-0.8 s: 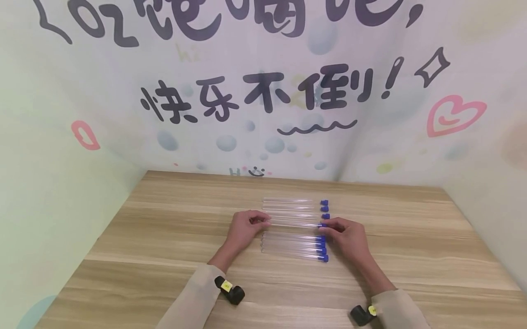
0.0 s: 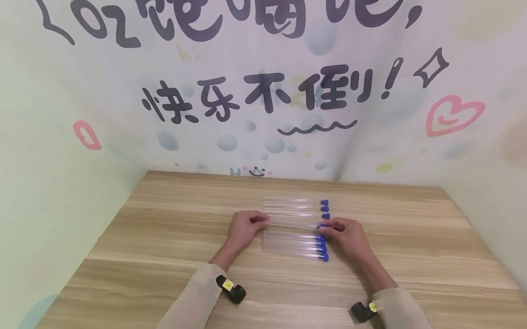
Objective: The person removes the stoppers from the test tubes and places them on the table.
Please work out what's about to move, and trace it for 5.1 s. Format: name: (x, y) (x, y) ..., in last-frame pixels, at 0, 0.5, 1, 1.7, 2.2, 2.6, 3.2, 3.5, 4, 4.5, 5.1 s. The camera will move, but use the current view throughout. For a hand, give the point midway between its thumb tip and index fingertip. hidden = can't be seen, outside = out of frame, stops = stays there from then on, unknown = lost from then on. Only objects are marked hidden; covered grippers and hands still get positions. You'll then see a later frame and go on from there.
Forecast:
right hand: (319, 228) (325, 224) (325, 224) (326, 223) (326, 223) (326, 223) (326, 222) (326, 222) (327, 221) (331, 217) (325, 229)

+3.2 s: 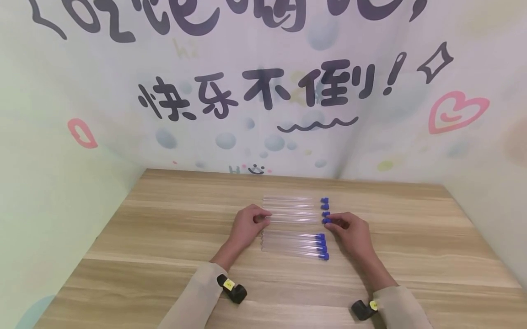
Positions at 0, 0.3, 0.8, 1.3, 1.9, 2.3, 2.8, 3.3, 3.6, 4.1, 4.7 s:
clear test tube: (291, 235) (291, 235) (291, 235) (291, 235) (291, 235) (291, 235) (291, 233) (291, 230) (291, 230) (293, 225) (295, 225)
right hand: (327, 221) (326, 221) (327, 220) (332, 216) (325, 228) (323, 231) (322, 232) (321, 233) (321, 232) (322, 227) (322, 226)

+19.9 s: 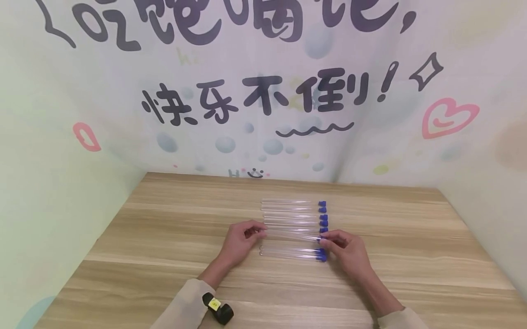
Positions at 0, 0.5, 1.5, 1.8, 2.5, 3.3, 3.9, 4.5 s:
right hand: (319, 239) (323, 236) (325, 238) (325, 238) (325, 238) (326, 237) (330, 233) (323, 249)

